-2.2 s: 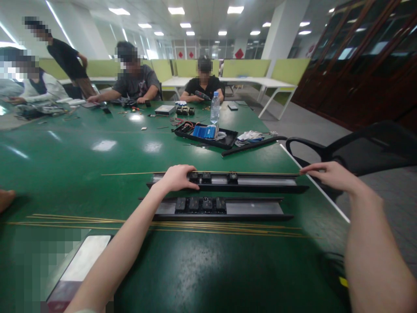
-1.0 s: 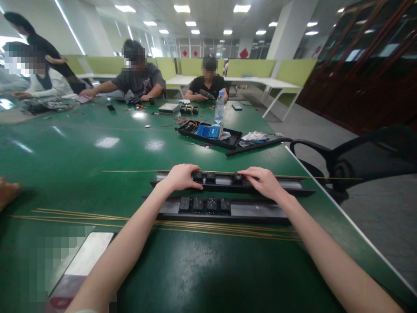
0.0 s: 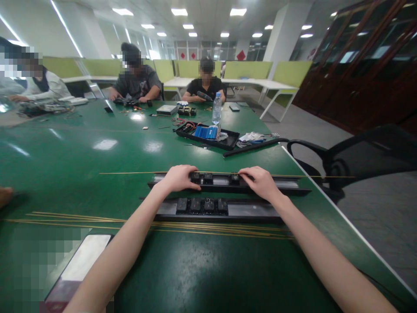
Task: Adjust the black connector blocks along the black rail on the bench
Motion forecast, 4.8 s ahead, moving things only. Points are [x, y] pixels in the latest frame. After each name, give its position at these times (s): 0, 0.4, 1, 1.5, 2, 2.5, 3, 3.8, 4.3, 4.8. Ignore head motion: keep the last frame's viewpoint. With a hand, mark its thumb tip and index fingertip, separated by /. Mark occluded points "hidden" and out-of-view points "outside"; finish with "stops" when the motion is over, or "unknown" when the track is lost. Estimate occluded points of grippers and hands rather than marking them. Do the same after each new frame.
right hand: [242, 175]/[237, 175] [242, 175]/[238, 175] [245, 174]/[238, 175] [247, 174]/[239, 175] [251, 175]/[250, 176] [267, 176]/[267, 176] unknown

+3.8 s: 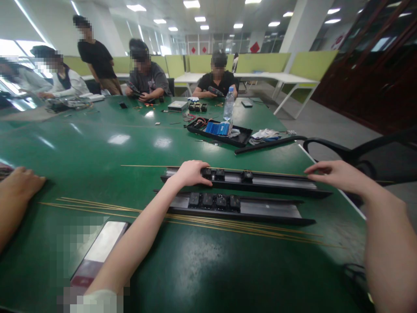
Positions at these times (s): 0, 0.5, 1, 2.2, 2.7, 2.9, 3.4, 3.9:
right hand: [306, 175]/[306, 174] [279, 174]/[276, 169] [278, 175]/[277, 175] [305, 180]/[305, 176] [296, 175]/[296, 172] [288, 173]/[287, 170] [267, 174]/[261, 169] [263, 174]/[257, 173]

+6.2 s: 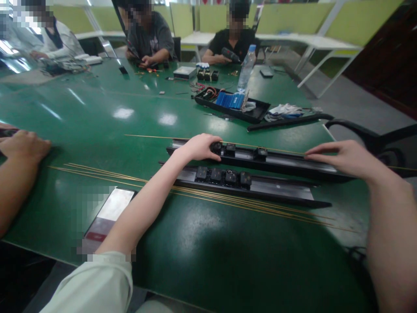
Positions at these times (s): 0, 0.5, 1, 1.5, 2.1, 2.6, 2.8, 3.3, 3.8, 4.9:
right hand: [307, 158]/[309, 157] [321, 161]/[323, 159] [337, 165]/[337, 162] unknown

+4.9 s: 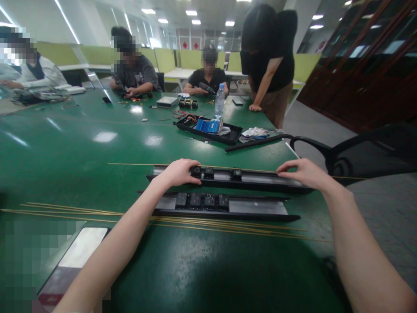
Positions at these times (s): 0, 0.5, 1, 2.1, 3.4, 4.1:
right hand: [279, 174]/[278, 174] [297, 176]/[297, 176] [307, 177]/[308, 177] [259, 170]/[253, 166] [250, 170]/[249, 172] [267, 172]/[268, 173]

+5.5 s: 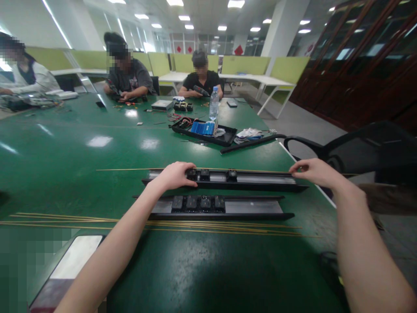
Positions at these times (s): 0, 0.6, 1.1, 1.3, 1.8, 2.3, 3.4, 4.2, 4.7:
right hand: [293, 174]/[291, 174] [301, 174]/[302, 175] [303, 160]/[303, 161] [278, 161]/[274, 158] [242, 172]/[236, 164] [239, 171]/[236, 172] [239, 171]/[234, 171] [240, 171]/[234, 171] [252, 171]/[247, 172]

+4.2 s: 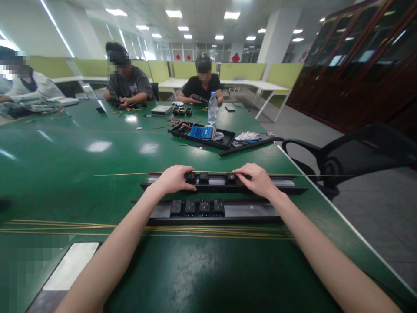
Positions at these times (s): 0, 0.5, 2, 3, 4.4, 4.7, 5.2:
right hand: [238, 174]/[232, 174] [251, 174]/[246, 175] [303, 176]/[302, 175] [248, 174]/[242, 168] [239, 174]/[232, 174] stops

